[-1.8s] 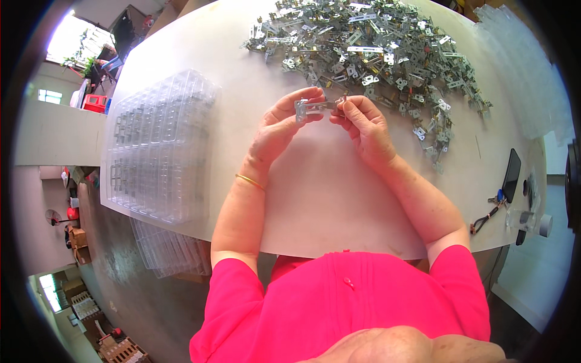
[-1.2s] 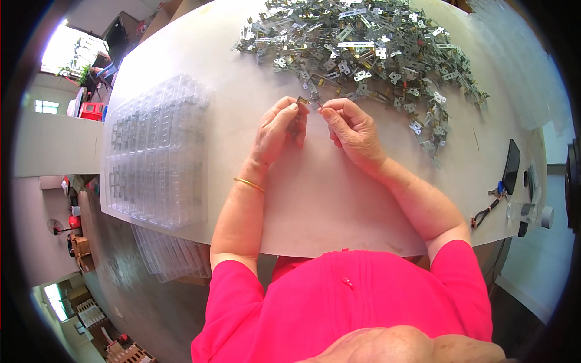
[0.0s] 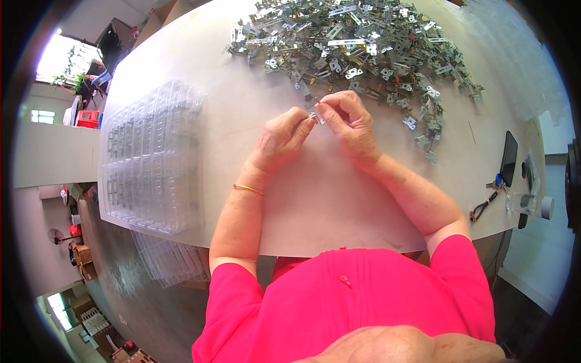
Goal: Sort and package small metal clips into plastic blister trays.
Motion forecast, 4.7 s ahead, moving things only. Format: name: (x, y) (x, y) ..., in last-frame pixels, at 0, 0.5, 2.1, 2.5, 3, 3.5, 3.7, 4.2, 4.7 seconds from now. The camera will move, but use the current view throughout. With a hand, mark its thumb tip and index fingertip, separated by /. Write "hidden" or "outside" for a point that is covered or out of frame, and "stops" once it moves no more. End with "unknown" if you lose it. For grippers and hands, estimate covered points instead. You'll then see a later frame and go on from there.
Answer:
slotted metal clip: (313, 117) (293, 103) (310, 115) (303, 103) (302, 112) (301, 107) (324, 109) (326, 105) (226, 92)
thin metal pin tool: (317, 104) (312, 104) (315, 105) (318, 97) (307, 111) (315, 103) (329, 94) (336, 88) (329, 92)
left hand: (309, 119)/(306, 120) (285, 102)/(293, 115) (307, 122)/(301, 119) (303, 118)/(304, 113) (305, 116)/(300, 106) (298, 116)/(295, 106) (312, 120)/(316, 114) (321, 118)/(312, 109) (224, 111)/(216, 109)
right hand: (320, 109)/(321, 106) (318, 110)/(315, 111) (322, 108)/(316, 106) (325, 105)/(320, 101) (318, 117)/(314, 110) (322, 109)/(318, 106) (334, 100)/(329, 94) (342, 95)/(336, 90) (337, 96)/(332, 91)

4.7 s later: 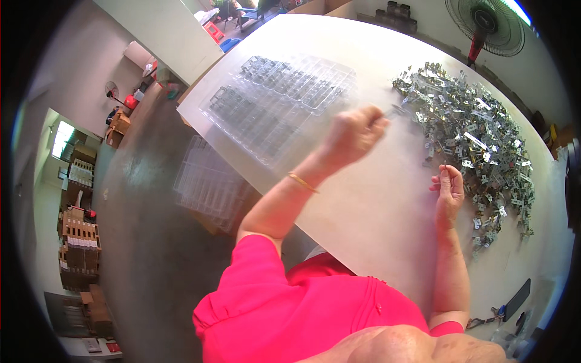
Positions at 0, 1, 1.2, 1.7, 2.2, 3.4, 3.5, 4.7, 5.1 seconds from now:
slotted metal clip: (392, 112) (248, 105) (251, 104) (249, 105) hidden hidden hidden hidden hidden
slotted metal clip: hidden hidden hidden hidden hidden (472, 156) (477, 153) (412, 159) (413, 162)
thin metal pin tool: (441, 165) (435, 169) (435, 168) (433, 166) (425, 165) (401, 172) (401, 172) (425, 164) (422, 167)
left hand: (382, 123)/(376, 117) (245, 108)/(238, 110) (247, 108)/(240, 110) (246, 109)/(240, 111) (265, 102)/(261, 101) (470, 150)/(471, 147) (467, 156)/(467, 153) (410, 156)/(405, 163) (411, 160)/(408, 161)
right hand: (444, 172)/(443, 166) (437, 174)/(436, 169) (437, 174)/(436, 169) (435, 174)/(434, 168) (427, 173)/(427, 168) (407, 179)/(406, 176) (407, 178)/(407, 176) (426, 174)/(424, 171) (424, 175)/(426, 170)

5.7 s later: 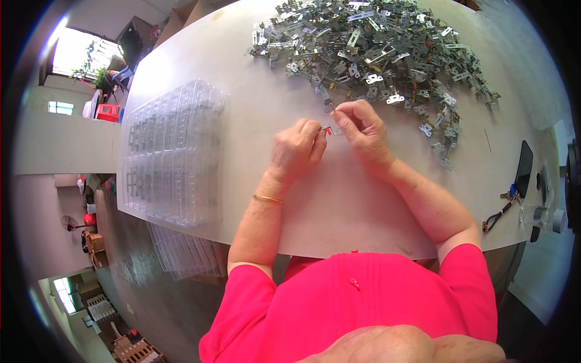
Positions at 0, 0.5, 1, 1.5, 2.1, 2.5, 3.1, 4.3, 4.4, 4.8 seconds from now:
slotted metal clip: (329, 130) (310, 114) (308, 116) (325, 126) (321, 124) (315, 121) (302, 115) (320, 127) (325, 132) (309, 116)
thin metal pin tool: (332, 111) (325, 114) (324, 115) (327, 118) (328, 120) (331, 112) (331, 110) (324, 121) stops
left hand: (320, 129)/(318, 128) (301, 115)/(308, 123) (303, 119)/(302, 122) (312, 126)/(311, 126) (314, 125)/(315, 131) (288, 115)/(312, 112) (296, 113)/(309, 117) (323, 130)/(321, 129) (325, 133)/(323, 131) (302, 116)/(312, 124)

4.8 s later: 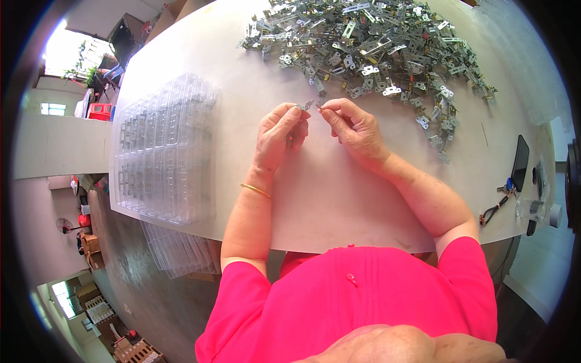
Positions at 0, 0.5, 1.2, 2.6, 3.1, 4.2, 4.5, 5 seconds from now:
slotted metal clip: (303, 108) (317, 117) (315, 116) (310, 115) (330, 109) (250, 82) (134, 112) (144, 116)
thin metal pin tool: (319, 108) (317, 109) (319, 108) (319, 110) (337, 97) (330, 102) (326, 102) (326, 106)
left hand: (296, 108)/(306, 117) (308, 119)/(313, 123) (320, 126)/(315, 124) (315, 121)/(313, 98) (319, 124)/(325, 108) (248, 103)/(245, 99) (134, 116)/(135, 117) (144, 119)/(142, 123)
right hand: (325, 115)/(323, 113) (330, 114)/(322, 110) (329, 114)/(323, 108) (326, 120)/(322, 114) (341, 106)/(335, 98) (337, 108)/(332, 103) (333, 109)/(330, 105) (333, 112)/(329, 108)

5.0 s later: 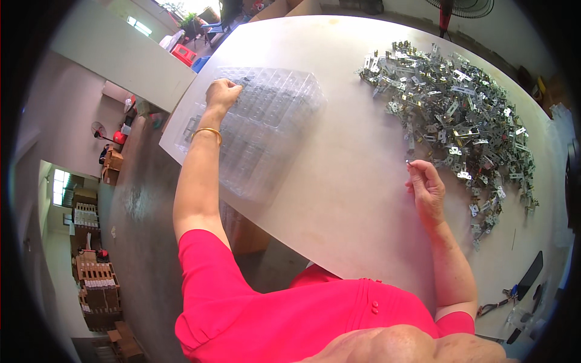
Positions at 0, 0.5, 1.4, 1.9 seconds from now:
left hand: (241, 86)/(236, 89) (245, 88)/(242, 89) (459, 183)/(457, 171) (462, 168)/(449, 169)
right hand: (411, 170)/(410, 165) (410, 172)/(409, 168) (384, 191)/(379, 182) (375, 190)/(370, 185)

